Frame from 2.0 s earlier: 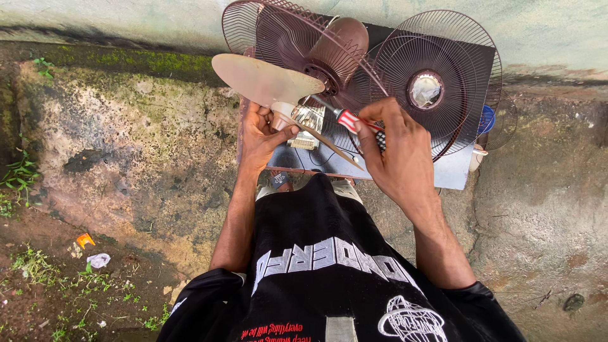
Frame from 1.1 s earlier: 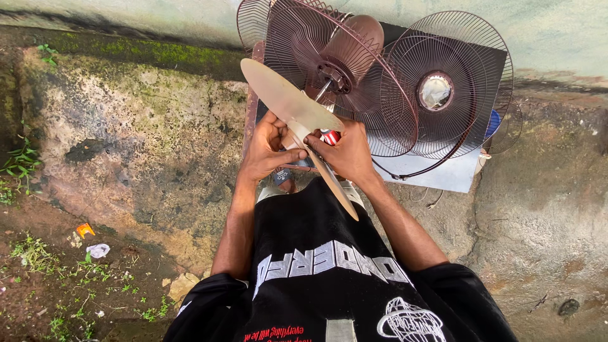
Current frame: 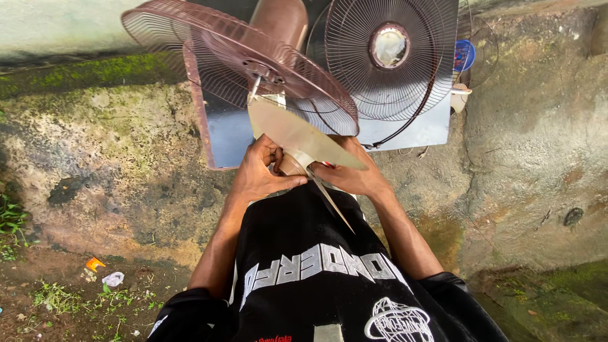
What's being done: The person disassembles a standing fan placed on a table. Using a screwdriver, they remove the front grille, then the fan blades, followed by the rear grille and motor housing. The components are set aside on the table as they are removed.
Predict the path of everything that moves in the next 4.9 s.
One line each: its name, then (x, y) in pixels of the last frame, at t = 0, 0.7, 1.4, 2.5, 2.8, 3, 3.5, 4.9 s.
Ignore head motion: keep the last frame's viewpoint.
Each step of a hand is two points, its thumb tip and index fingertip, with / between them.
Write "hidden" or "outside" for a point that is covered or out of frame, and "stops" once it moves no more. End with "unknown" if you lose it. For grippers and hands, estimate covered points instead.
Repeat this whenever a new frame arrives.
screwdriver with red and white flag-pattern handle: (328, 164) (436, 142) (503, 92) (432, 84) (421, 88) (415, 89) (402, 64) (382, 56)
large beige three-blade fan propeller: (297, 159) (370, 167) (420, 135) (381, 60) (371, 66) (366, 69) (368, 63) (365, 62)
left hand: (303, 181)/(290, 140) (375, 188)/(359, 156) (426, 157)/(406, 140) (363, 112)/(377, 73) (355, 117)/(355, 84) (358, 110)/(347, 85) (355, 107)/(344, 88) (364, 99)/(358, 92)
right hand: (316, 168)/(320, 159) (425, 157)/(420, 151) (484, 102)/(480, 96) (421, 80)/(423, 78) (413, 87)/(416, 83) (409, 92)/(413, 85) (399, 71)/(399, 64) (377, 62)/(381, 53)

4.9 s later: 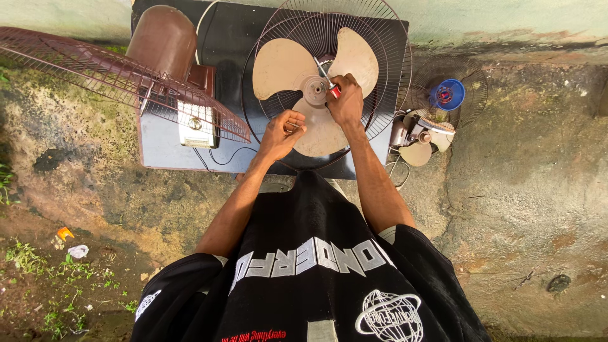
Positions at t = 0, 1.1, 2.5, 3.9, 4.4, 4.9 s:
screwdriver with red and white flag-pattern handle: (333, 87) (344, 89) (187, 122) (176, 114) (98, 100) (139, 74)
large beige three-blade fan propeller: (316, 90) (313, 87) (285, 86) stops
small brown plastic lock nut: hidden hidden (116, 78) (116, 78) (116, 78) (126, 70)
left hand: (305, 128)/(302, 120) (295, 138)/(293, 130) (174, 86)/(185, 98) (175, 101)/(196, 121) (116, 89)/(117, 91) (146, 76)/(138, 49)
right hand: (328, 92)/(332, 84) (340, 97)/(346, 81) (171, 126)/(179, 119) (180, 137)/(158, 103) (167, 70)/(191, 75) (166, 61)/(191, 68)

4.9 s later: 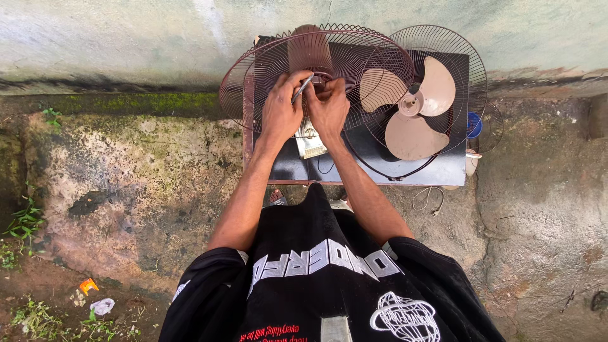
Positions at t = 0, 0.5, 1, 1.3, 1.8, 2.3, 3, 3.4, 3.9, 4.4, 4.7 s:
screwdriver with red and white flag-pattern handle: (297, 92) (302, 98) (294, 104) (296, 112) (280, 5) (264, 46) (257, 55) (261, 58) (263, 57) (265, 58) (264, 64)
left hand: (299, 95)/(308, 72) (296, 107)/(312, 77) (289, 111)/(305, 79) (297, 112)/(303, 82) (297, 5)/outside (308, 67)/(311, 44) (301, 63)/(310, 49) (301, 60)/(308, 52) (303, 57)/(307, 51) (300, 60)/(315, 50) (301, 58)/(313, 56)
right hand: (308, 85)/(325, 91) (305, 85)/(327, 92) (299, 86)/(322, 90) (306, 85)/(324, 89) (313, 83)/(330, 89) (303, 83)/(325, 90) (300, 91)/(320, 84) (308, 86)/(329, 84) (314, 81)/(326, 90) (314, 84)/(327, 91) (311, 100)/(318, 82)

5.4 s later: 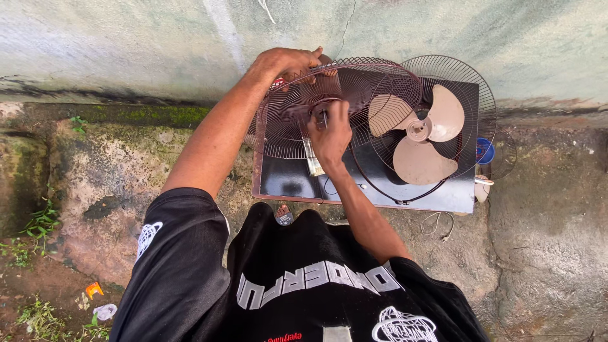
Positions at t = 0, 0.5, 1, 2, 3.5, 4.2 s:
screwdriver with red and white flag-pattern handle: (277, 83) (275, 83) (274, 80) (278, 80) (248, 76) (341, 184)
small brown plastic lock nut: (324, 112) (326, 110) (326, 109) (326, 112) (325, 122) (381, 162)
left hand: (317, 72)/(324, 69) (315, 76)/(321, 72) (317, 65)/(323, 72) (313, 83)/(325, 76) (271, 68)/(273, 76) (367, 177)/(357, 186)
right hand: (314, 118)/(330, 110) (322, 105)/(337, 110) (319, 107)/(331, 115) (316, 121)/(336, 106) (321, 127)/(328, 118) (369, 164)/(378, 154)

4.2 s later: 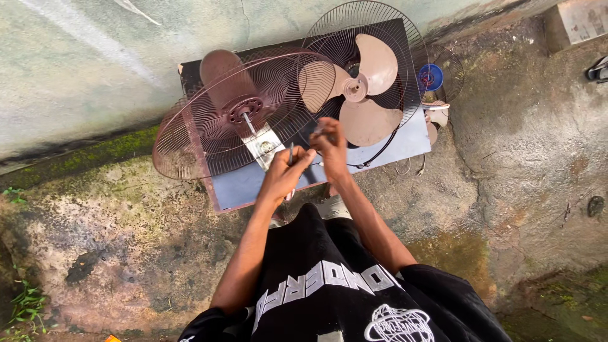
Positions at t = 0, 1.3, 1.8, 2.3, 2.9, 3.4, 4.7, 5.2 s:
screwdriver with red and white flag-pattern handle: (290, 171) (315, 147) (354, 107) (342, 106) (359, 113) (405, 121) (416, 95) (386, 106)
maroon rear wire grille with perforated hub: (245, 111) (245, 111) (245, 111) (250, 109) (272, 129) (329, 111) (345, 80) (351, 78)
small brown plastic lock nut: (321, 133) (353, 90) (353, 90) (353, 90) (353, 90) (353, 90) hidden hidden
left hand: (312, 154)/(307, 167) (314, 128)/(321, 139) (173, 165)/(150, 175) (201, 175)/(199, 170) (223, 211)/(220, 191) (271, 185)/(256, 160) (296, 117)/(287, 109) (307, 155)/(285, 152)
right hand: (314, 137)/(319, 124) (318, 130)/(312, 148) (340, 89)/(342, 94) (325, 104)/(328, 91) (342, 110)/(343, 110) (389, 114)/(391, 109) (404, 109)/(418, 94) (380, 113)/(381, 113)

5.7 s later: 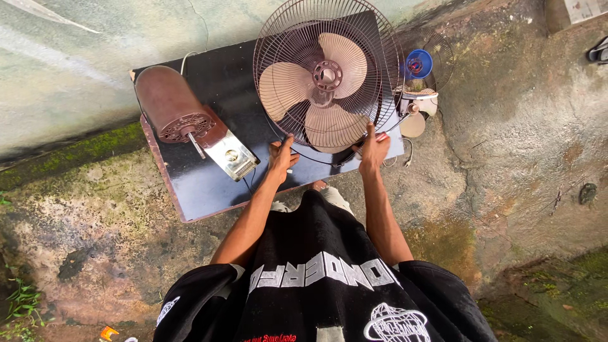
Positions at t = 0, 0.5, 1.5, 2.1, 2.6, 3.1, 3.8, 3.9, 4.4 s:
screwdriver with red and white flag-pattern handle: (382, 137) (367, 116) (388, 106) (249, 131) (232, 125) (221, 117) (201, 135) (204, 134) (227, 136)
large beige three-blade fan propeller: (321, 95) (316, 78) (310, 71) stops
maroon rear wire grille with perforated hub: (327, 75) (321, 59) (316, 50) stops
front wire grille with silver centre badge: (327, 78) (321, 62) (315, 53) stops
brown fan motor body with control base: (171, 104) (171, 104) (171, 104) (171, 104) (166, 110) (167, 115) (165, 152) (170, 152) (184, 147)
left hand: (292, 137)/(281, 142) (288, 123)/(271, 115) (284, 139)/(278, 131) (225, 164)/(216, 155) (215, 132)/(186, 109) (224, 129)/(194, 115) (231, 158)/(220, 151) (239, 162)/(220, 153) (240, 172)/(228, 158)
right hand: (369, 125)/(375, 137) (352, 112)/(357, 113) (372, 98)/(374, 108) (229, 136)/(229, 134) (209, 136)/(211, 132) (198, 127)/(200, 128) (184, 146)/(186, 151) (189, 144)/(191, 150) (213, 146)/(212, 142)

